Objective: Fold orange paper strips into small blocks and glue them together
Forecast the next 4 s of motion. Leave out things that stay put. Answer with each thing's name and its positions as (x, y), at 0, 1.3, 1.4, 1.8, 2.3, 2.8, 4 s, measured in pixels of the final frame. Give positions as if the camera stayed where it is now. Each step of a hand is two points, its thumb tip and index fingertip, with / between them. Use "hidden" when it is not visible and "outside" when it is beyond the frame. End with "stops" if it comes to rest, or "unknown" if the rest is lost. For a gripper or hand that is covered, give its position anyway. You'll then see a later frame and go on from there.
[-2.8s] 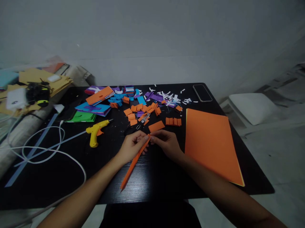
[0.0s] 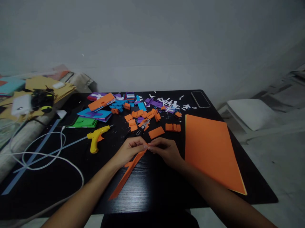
long orange paper strip: (128, 173) (131, 175) (132, 174) (134, 174) (132, 173) (136, 166) (141, 157)
left hand: (149, 146)/(146, 150) (151, 145)/(148, 150) (150, 144)/(148, 149) (149, 142)/(146, 147) (151, 143)/(149, 149) (153, 145)/(150, 151) (153, 149)/(153, 147)
right hand: (148, 149)/(149, 147) (149, 146)/(150, 148) (149, 146)/(151, 149) (149, 146)/(151, 148) (151, 144)/(153, 147) (153, 138)/(155, 143) (153, 136)/(156, 141)

